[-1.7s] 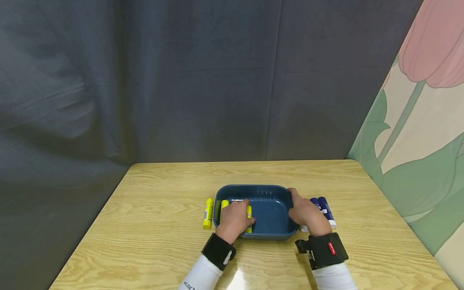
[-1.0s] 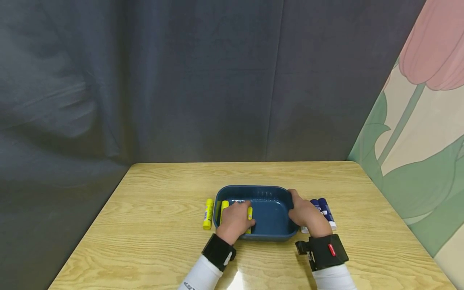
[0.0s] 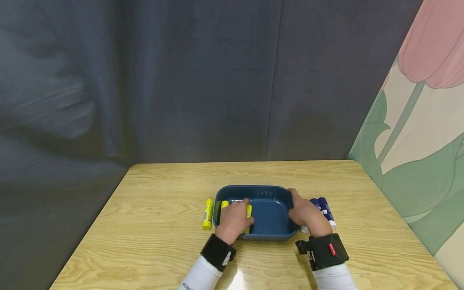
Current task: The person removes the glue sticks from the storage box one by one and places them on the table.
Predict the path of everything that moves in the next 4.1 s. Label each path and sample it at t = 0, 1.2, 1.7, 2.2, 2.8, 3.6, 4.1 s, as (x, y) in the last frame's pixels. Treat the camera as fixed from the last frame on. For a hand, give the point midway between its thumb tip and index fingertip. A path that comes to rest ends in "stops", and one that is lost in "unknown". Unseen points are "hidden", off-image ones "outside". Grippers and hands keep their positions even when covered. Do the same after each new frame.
yellow glue stick: (248, 218) (244, 215) (239, 213) (234, 211) (225, 207) (204, 205) (194, 208)
left hand: (256, 211) (253, 207) (248, 205) (243, 203) (234, 198) (213, 194) (204, 197)

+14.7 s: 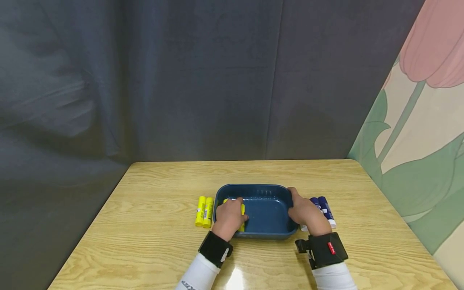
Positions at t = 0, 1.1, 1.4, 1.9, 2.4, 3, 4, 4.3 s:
yellow glue stick: (241, 217) (242, 217) (241, 216) (240, 214) (232, 208) (222, 205) (199, 202) (194, 202)
left hand: (251, 209) (251, 209) (250, 207) (248, 204) (241, 199) (232, 194) (208, 189) (204, 190)

